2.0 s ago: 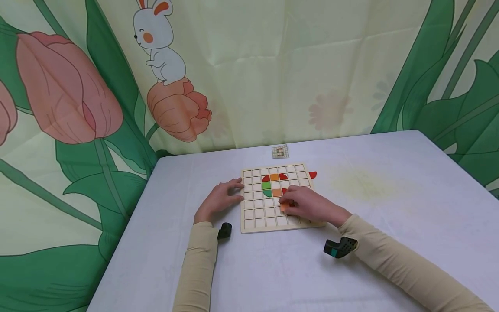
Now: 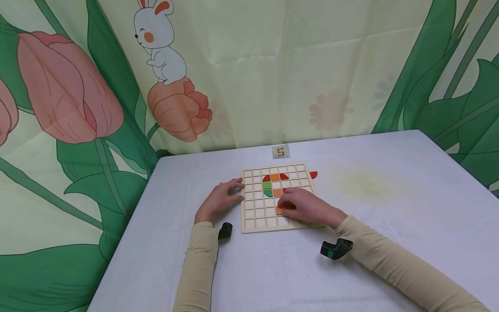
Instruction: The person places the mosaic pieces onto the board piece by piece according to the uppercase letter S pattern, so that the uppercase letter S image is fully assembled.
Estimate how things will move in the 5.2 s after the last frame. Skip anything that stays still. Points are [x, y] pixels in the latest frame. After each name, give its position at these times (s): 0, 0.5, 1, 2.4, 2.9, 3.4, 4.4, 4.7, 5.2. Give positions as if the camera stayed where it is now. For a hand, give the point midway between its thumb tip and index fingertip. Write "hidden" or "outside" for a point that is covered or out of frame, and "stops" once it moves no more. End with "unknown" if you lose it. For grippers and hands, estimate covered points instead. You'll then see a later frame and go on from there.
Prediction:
red quarter-circle mosaic tile: [313, 174] [313, 174] [313, 174] [320, 176] [320, 178] [298, 186] [270, 210] stops
right hand: [282, 213] [305, 188] [323, 176] [324, 179] [324, 180] [301, 188] [271, 213] stops

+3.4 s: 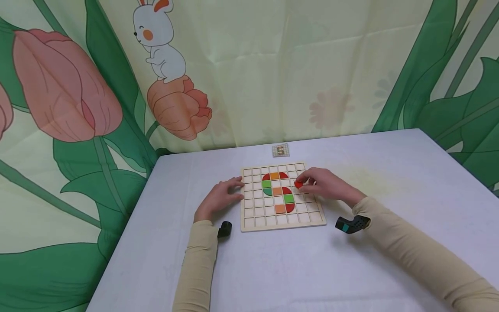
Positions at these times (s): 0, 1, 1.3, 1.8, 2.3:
red quarter-circle mosaic tile: [299, 185] [269, 209] stops
right hand: [301, 187] [271, 212] stops

